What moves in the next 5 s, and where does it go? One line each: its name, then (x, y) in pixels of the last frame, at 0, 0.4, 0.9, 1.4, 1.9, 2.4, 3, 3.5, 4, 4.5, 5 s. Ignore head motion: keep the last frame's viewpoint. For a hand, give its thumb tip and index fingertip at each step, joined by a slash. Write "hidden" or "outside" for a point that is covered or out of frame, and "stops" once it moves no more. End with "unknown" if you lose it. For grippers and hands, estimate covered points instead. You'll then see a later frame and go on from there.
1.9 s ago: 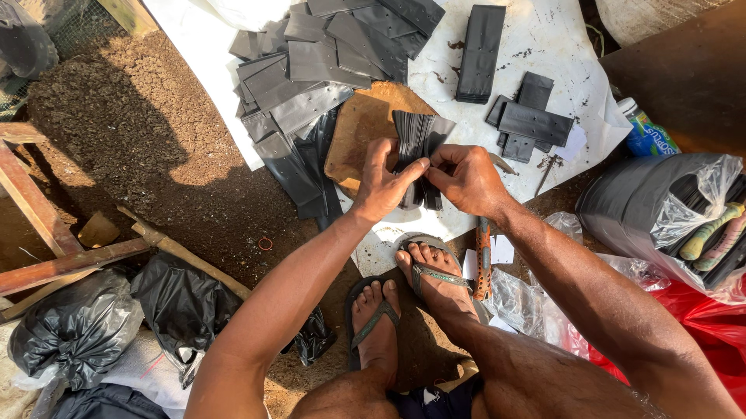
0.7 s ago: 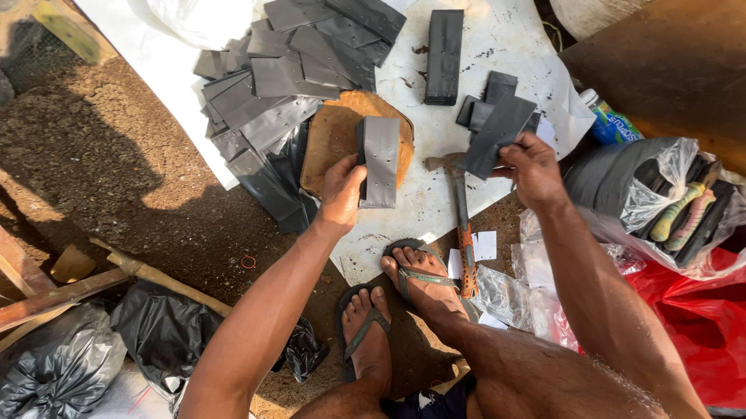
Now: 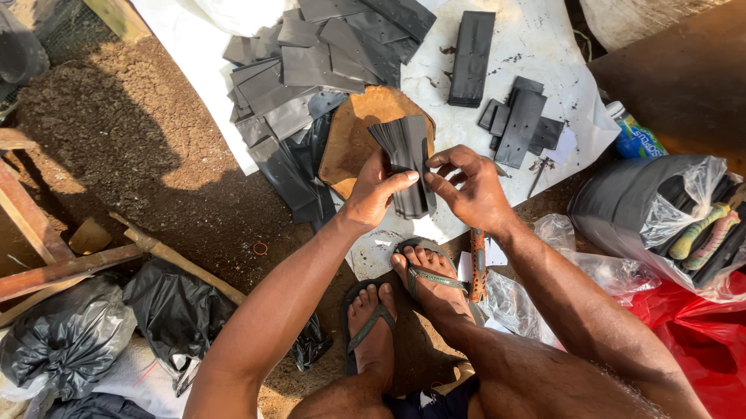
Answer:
thick stack of black plastic bags: (407, 164) (406, 162) (405, 154) (402, 148) (401, 146) (401, 145) (399, 147) (401, 146) (393, 142) (399, 155) (407, 166)
left hand: (411, 176)/(412, 153) (412, 171)/(404, 160) (411, 163)/(399, 155) (406, 158)/(396, 151) (403, 154)/(394, 148) (403, 153)/(394, 147) (411, 164)/(403, 148) (413, 172)/(402, 146) (404, 171)/(399, 147) (418, 175)/(408, 154) (405, 176)/(398, 174)
right hand: (427, 181)/(429, 165) (426, 180)/(426, 169) (423, 179)/(424, 169) (424, 178)/(423, 164) (426, 173)/(422, 159) (425, 171)/(422, 159) (425, 173)/(421, 159) (427, 171)/(422, 159) (412, 195)/(416, 165) (425, 182)/(422, 170) (435, 184)/(433, 176)

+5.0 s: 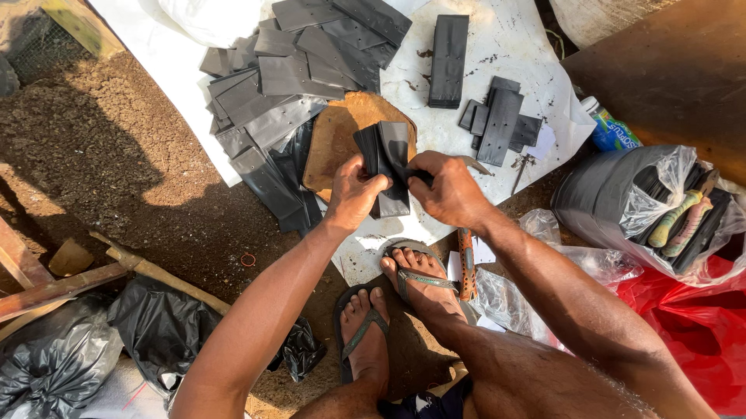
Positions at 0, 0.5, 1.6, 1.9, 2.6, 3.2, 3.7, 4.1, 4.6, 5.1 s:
thick stack of black plastic bags: (386, 168) (379, 172) (365, 180) (358, 229) (236, 301) (269, 352) (312, 342) (306, 317) (310, 314) (324, 307)
thin bundle of black plastic bags: hidden (505, 143) outside stops
left hand: (385, 178)/(378, 177) (376, 180)/(377, 173) (371, 187)/(363, 171) (373, 241)/(366, 225) (261, 314)/(241, 286) (292, 396)/(274, 305) (272, 347)/(328, 303) (265, 318)/(316, 285) (326, 357)/(333, 301) (361, 365)/(349, 300)
right hand: (414, 185)/(412, 176) (528, 145)/(518, 132) (384, 214)/(387, 192) (378, 266)/(380, 245) (438, 397)/(436, 366) outside (350, 365)/(362, 343) (350, 330)/(347, 307) (355, 312)/(350, 298) (367, 311)/(363, 298)

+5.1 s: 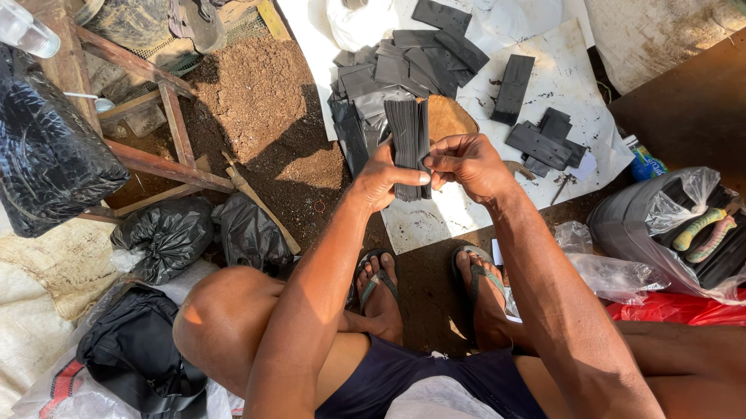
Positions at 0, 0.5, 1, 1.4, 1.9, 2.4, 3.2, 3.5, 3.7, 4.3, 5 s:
thick stack of black plastic bags: (410, 148) (408, 143) (400, 142) (398, 141) (424, 139) (439, 146) (438, 131) (431, 143) (430, 149) (429, 125) (448, 119)
thin bundle of black plastic bags: hidden hidden hidden hidden hidden hidden hidden (442, 152) (473, 156) (431, 220) (431, 220)
left hand: (426, 179)/(425, 147) (418, 175)/(429, 140) (414, 165)/(414, 127) (412, 155)/(391, 130) (430, 152)/(425, 148) (434, 155)/(433, 153) (432, 159)/(436, 145) (425, 160)/(429, 151) (414, 163)/(419, 158) (417, 138)/(424, 132) (435, 125)/(445, 125)
right hand: (432, 163)/(430, 157) (427, 166)/(426, 157) (423, 180)/(420, 161) (418, 169)/(421, 160) (436, 164)/(440, 160) (444, 162)/(451, 160) (439, 166)/(444, 151) (456, 157)/(452, 151) (501, 148)/(498, 143) (476, 162)/(482, 147) (449, 166)/(453, 146)

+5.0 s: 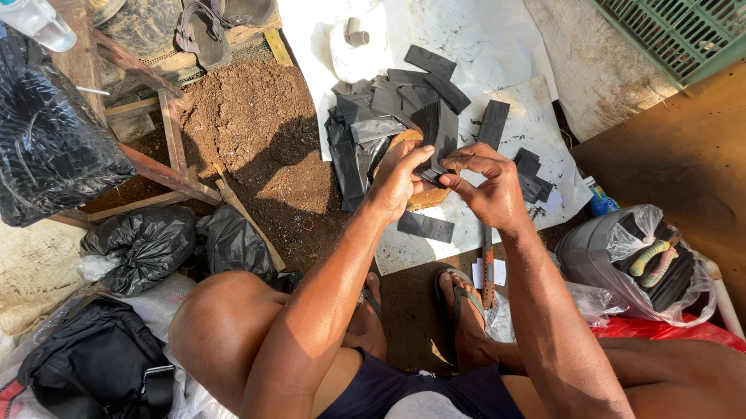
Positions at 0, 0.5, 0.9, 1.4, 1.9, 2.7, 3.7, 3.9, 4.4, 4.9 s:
thick stack of black plastic bags: (438, 141) (443, 139) (443, 139) (443, 123) (447, 116) (453, 111) (448, 119) (451, 121) (438, 144) (410, 131)
thin bundle of black plastic bags: hidden hidden hidden hidden hidden hidden hidden hidden (501, 125) (439, 227)
left hand: (426, 147)/(433, 148) (431, 147)/(438, 141) (433, 145)/(438, 140) (451, 160)/(434, 132) (449, 156)/(435, 127) (451, 159)/(439, 122) (446, 158)/(434, 130) (443, 159)/(435, 132) (421, 157)/(425, 140) (405, 156)/(406, 135)
right hand: (440, 181)/(444, 163) (451, 172)/(456, 157) (456, 171)/(458, 157) (462, 162)/(459, 156) (469, 161)/(463, 152) (476, 157)/(471, 148) (459, 160)/(462, 146) (457, 159)/(462, 150) (532, 133)/(522, 127) (463, 206)/(474, 193)

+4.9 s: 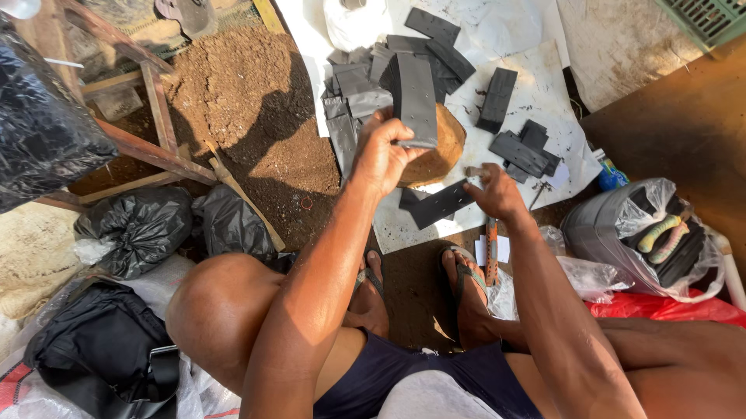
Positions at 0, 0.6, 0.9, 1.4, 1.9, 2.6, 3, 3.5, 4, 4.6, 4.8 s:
thick stack of black plastic bags: (414, 100) (428, 98) (427, 95) (426, 90) (429, 81) (433, 77) (436, 78) (449, 115) (443, 134) (406, 103) (417, 104)
thin bundle of black plastic bags: (442, 204) (431, 219) stops
thin bundle of black plastic bags: hidden hidden hidden hidden hidden hidden hidden hidden (508, 115) (434, 205) (434, 205)
left hand: (408, 128)/(410, 105) (435, 124)/(435, 113) (434, 121)/(437, 111) (438, 130)/(437, 105) (440, 138)/(442, 94) (443, 140)/(445, 89) (448, 140)/(448, 95) (442, 138)/(436, 138) (425, 146)/(432, 139) (406, 135)/(421, 108) (438, 146)/(435, 110)
right hand: (467, 182)/(479, 168) (433, 165)/(445, 131) (440, 160)/(447, 133) (450, 152)/(450, 131) (458, 150)/(456, 129) (465, 145)/(460, 127) (472, 130)/(469, 127) (468, 134)/(470, 129) (540, 111)/(523, 114) (484, 167)/(493, 164) (481, 131)/(476, 127)

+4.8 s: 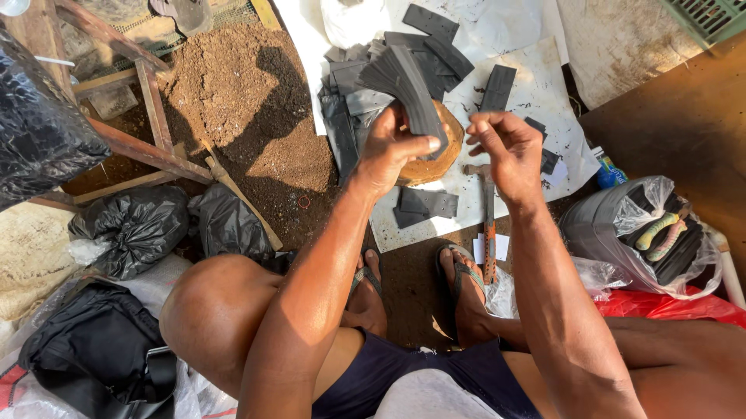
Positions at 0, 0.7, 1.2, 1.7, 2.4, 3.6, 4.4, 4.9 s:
thick stack of black plastic bags: (414, 101) (435, 121) (436, 129) (434, 128) (434, 124) (440, 123) (421, 133) (400, 118)
thin bundle of black plastic bags: hidden hidden hidden hidden hidden hidden (465, 133) (433, 205)
left hand: (434, 143)/(431, 108) (432, 127)/(435, 133) (428, 128)/(425, 112) (426, 129)/(423, 111) (441, 175)/(433, 113) (435, 173)/(437, 132) (415, 128)/(415, 135) (393, 110)/(411, 101)
right hand: (478, 128)/(473, 124) (450, 144)/(450, 134) (449, 152)/(448, 140) (450, 152)/(448, 140) (449, 147)/(451, 140) (444, 153)/(445, 145) (474, 145)/(463, 136) (457, 191)/(458, 178)

